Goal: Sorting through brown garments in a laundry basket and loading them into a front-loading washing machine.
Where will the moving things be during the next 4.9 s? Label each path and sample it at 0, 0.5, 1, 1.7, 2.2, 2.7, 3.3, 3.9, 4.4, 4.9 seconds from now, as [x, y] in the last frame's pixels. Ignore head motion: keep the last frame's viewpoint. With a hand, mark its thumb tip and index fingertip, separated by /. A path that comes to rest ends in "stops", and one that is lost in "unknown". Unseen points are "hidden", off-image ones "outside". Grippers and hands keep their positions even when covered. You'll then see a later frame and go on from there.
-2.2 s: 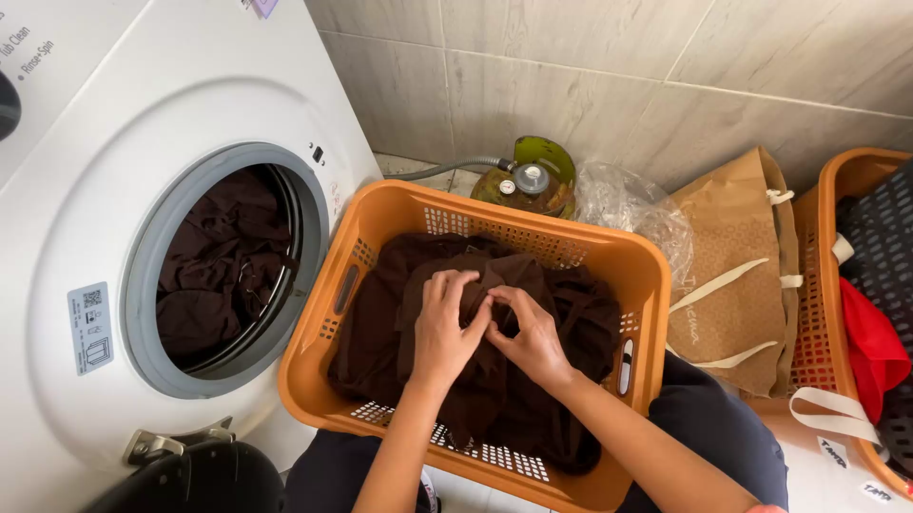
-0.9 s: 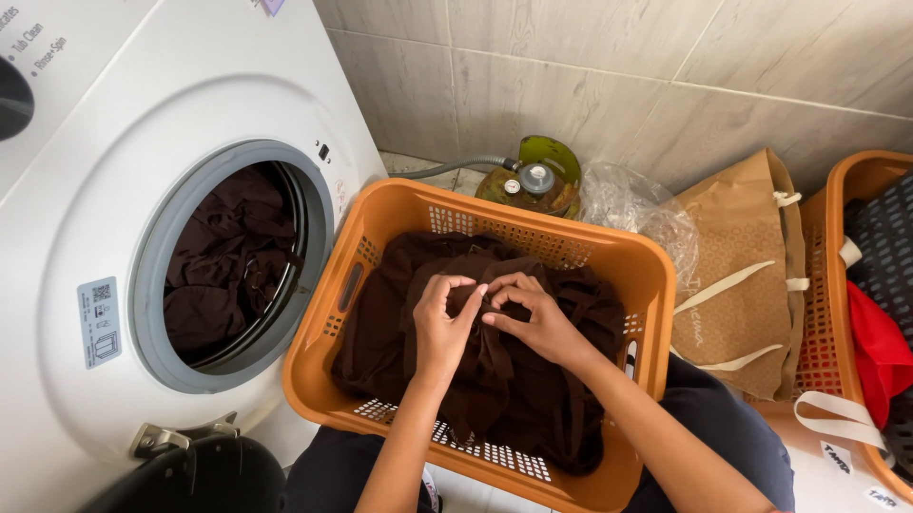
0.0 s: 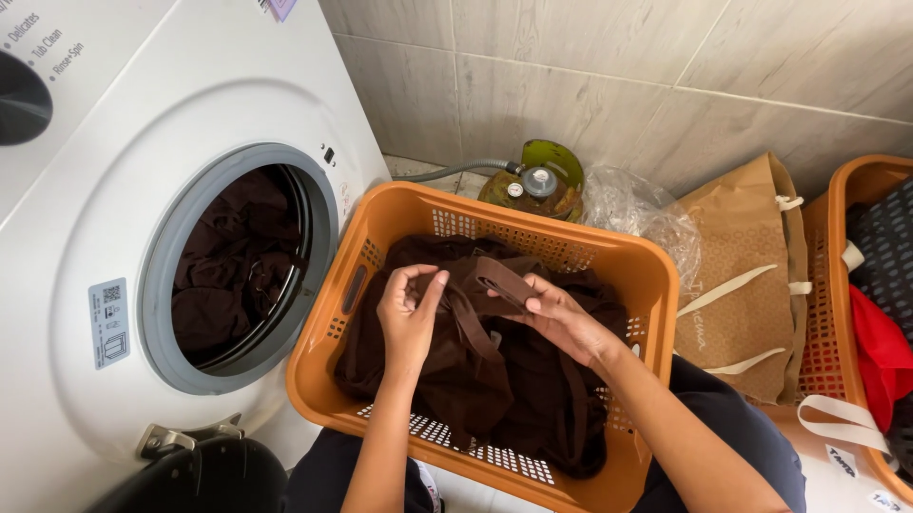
brown apron with straps and buckle: [464, 325] [478, 312] [448, 335] [490, 342] [476, 324] [534, 325] [497, 312] [506, 314] [482, 306] [476, 301]
left hand: [445, 278]/[437, 273] [485, 347]/[485, 323] [428, 305]/[442, 301] [453, 255]/[463, 237] [433, 214]/[406, 179] [522, 292]/[491, 257] [469, 309]/[479, 275] [533, 321]/[523, 277] [514, 310]/[486, 271] [513, 307]/[484, 286]
right hand: [526, 301]/[521, 295] [669, 223]/[646, 208] [672, 240]/[668, 238] [643, 247]/[638, 237] [522, 370]/[509, 361] [562, 302]/[545, 297] [534, 333]/[535, 266] [566, 290]/[542, 284] [539, 291]/[530, 270] [515, 315]/[517, 291]

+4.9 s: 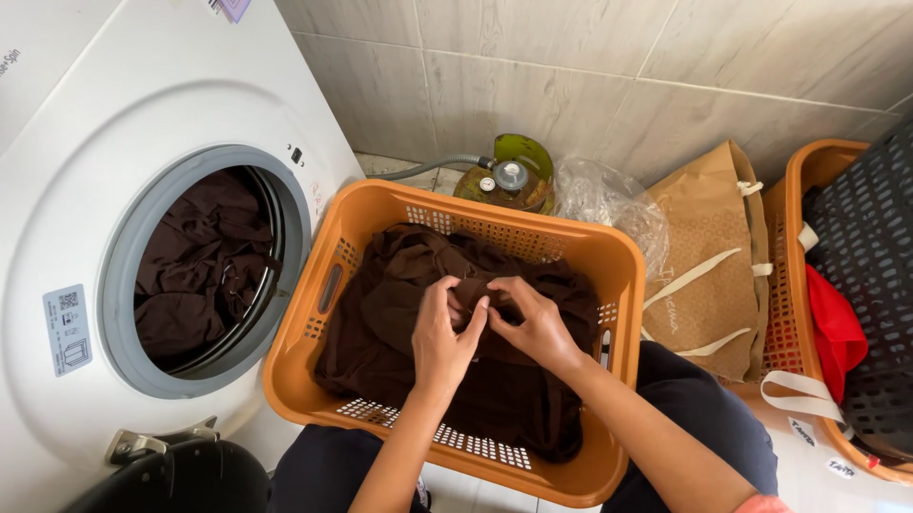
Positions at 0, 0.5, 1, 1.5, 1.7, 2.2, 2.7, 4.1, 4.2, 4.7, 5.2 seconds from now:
left hand: [486, 301]/[457, 282] [467, 311]/[465, 301] [461, 296]/[468, 293] [452, 292]/[467, 285] [453, 293]/[469, 288] [465, 296]/[466, 290] [474, 303]/[462, 285] [479, 306]/[476, 281] [476, 304]/[474, 280] [475, 303]/[475, 283] [461, 291]/[451, 271]
right hand: [489, 308]/[489, 284] [480, 322]/[476, 309] [477, 328]/[475, 310] [480, 337]/[475, 306] [470, 338]/[475, 315] [475, 329]/[473, 295] [484, 309]/[485, 303] [488, 292]/[483, 272] [486, 293]/[481, 276] [510, 279]/[495, 266] [488, 299]/[476, 279]

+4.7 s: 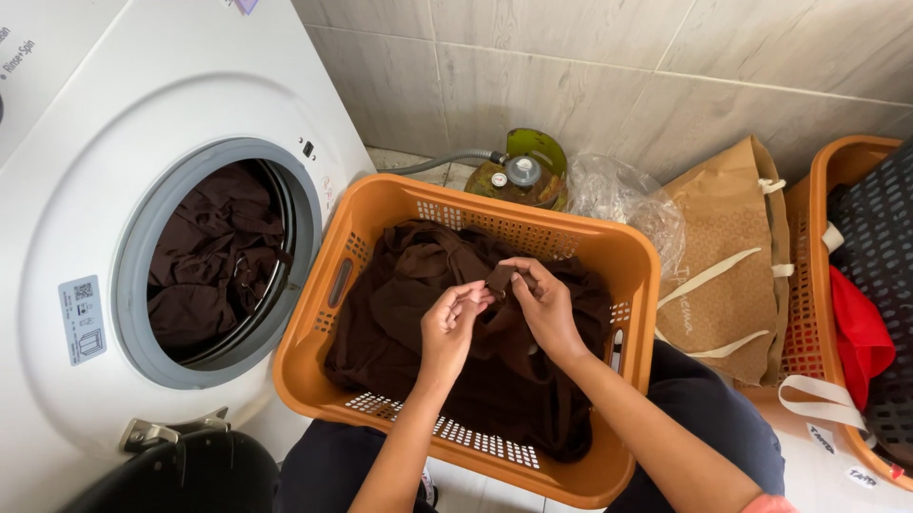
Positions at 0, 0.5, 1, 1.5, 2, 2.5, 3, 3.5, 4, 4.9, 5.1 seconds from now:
left hand: [482, 302]/[483, 282] [468, 290]/[459, 270] [473, 290]/[466, 266] [483, 307]/[481, 287] [479, 315]/[482, 301] [504, 314]/[477, 291] [495, 311]/[486, 291] [469, 294]/[464, 289] [476, 301]/[466, 286] [450, 300]/[459, 277] [463, 299]/[474, 283]
right hand: [518, 279]/[503, 266] [495, 299]/[484, 278] [497, 303]/[485, 292] [504, 311]/[490, 299] [500, 325]/[486, 308] [513, 290]/[516, 280] [504, 293]/[509, 283] [490, 303]/[496, 290] [491, 306]/[485, 294] [495, 303]/[486, 283] [501, 287]/[492, 266]

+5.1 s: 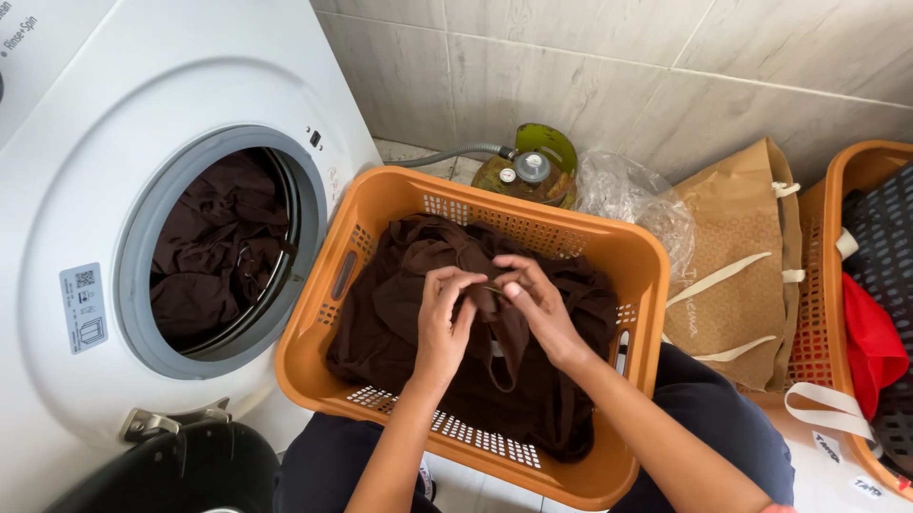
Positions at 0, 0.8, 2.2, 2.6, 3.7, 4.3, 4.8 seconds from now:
left hand: [470, 295]/[482, 279] [483, 305]/[480, 299] [487, 310]/[483, 302] [477, 299]/[481, 296] [487, 310]/[490, 299] [486, 308]/[484, 300] [480, 302]/[480, 298]
right hand: [509, 284]/[500, 262] [485, 311]/[491, 282] [487, 308]/[486, 277] [489, 303]/[491, 281] [499, 290]/[503, 275] [501, 296]/[493, 274] [494, 305]/[490, 281]

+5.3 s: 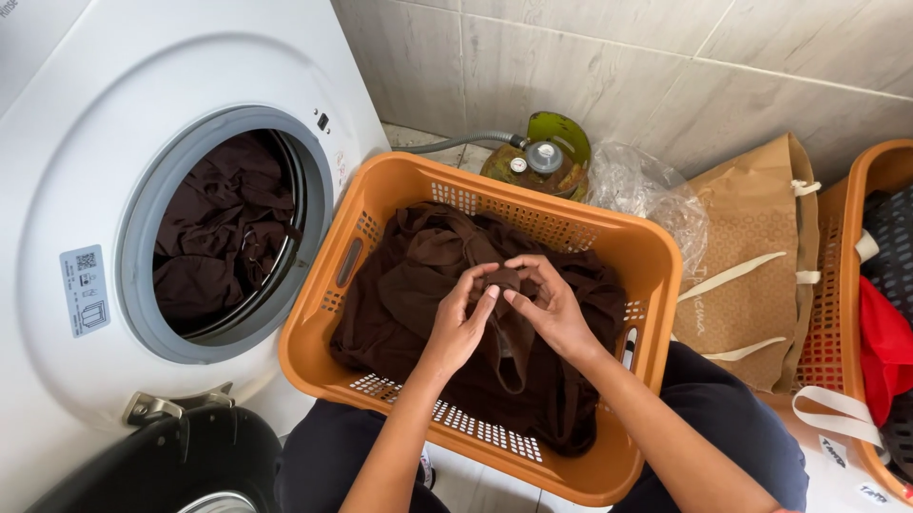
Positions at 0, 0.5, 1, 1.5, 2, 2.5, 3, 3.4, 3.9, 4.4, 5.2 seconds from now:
left hand: [495, 290]/[498, 266] [506, 291]/[507, 277] [508, 307]/[502, 291] [506, 299]/[503, 291] [496, 293]/[499, 297] [496, 291]/[498, 291] [514, 306]/[501, 291] [505, 304]/[499, 295] [498, 298]/[503, 297] [476, 285]/[489, 287] [483, 286]/[497, 297]
right hand: [508, 291]/[504, 268] [509, 283]/[505, 271] [510, 294]/[500, 283] [521, 288]/[510, 291] [520, 289]/[514, 291] [515, 296]/[506, 297] [519, 294]/[513, 294] [522, 292]/[514, 292] [515, 287]/[506, 286] [501, 306]/[500, 291] [510, 296]/[501, 298]

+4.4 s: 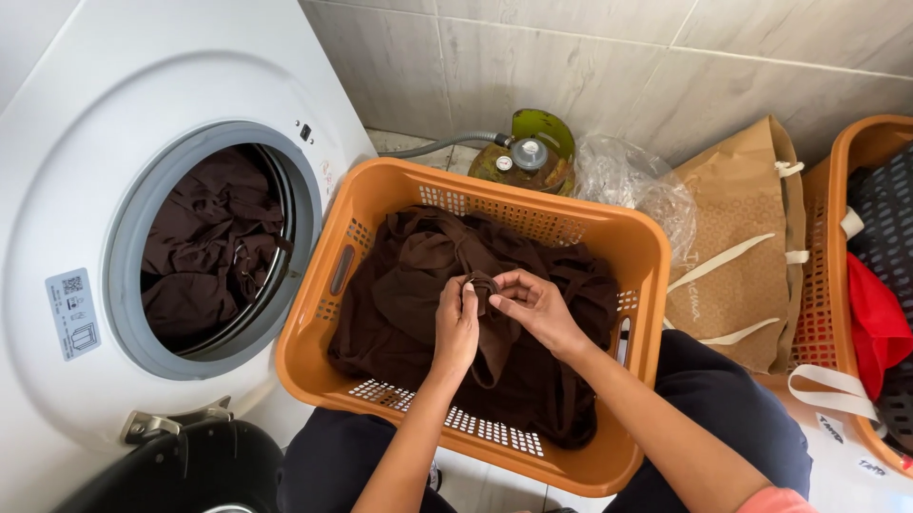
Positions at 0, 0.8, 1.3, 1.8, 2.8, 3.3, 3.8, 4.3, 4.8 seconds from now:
left hand: [466, 284]/[480, 285] [473, 285]/[488, 295] [475, 290]/[474, 296] [473, 292]/[476, 292] [487, 293]/[478, 290] [481, 293]/[484, 290] [479, 294]/[477, 278] [487, 297]/[482, 289] [491, 301]/[488, 294]

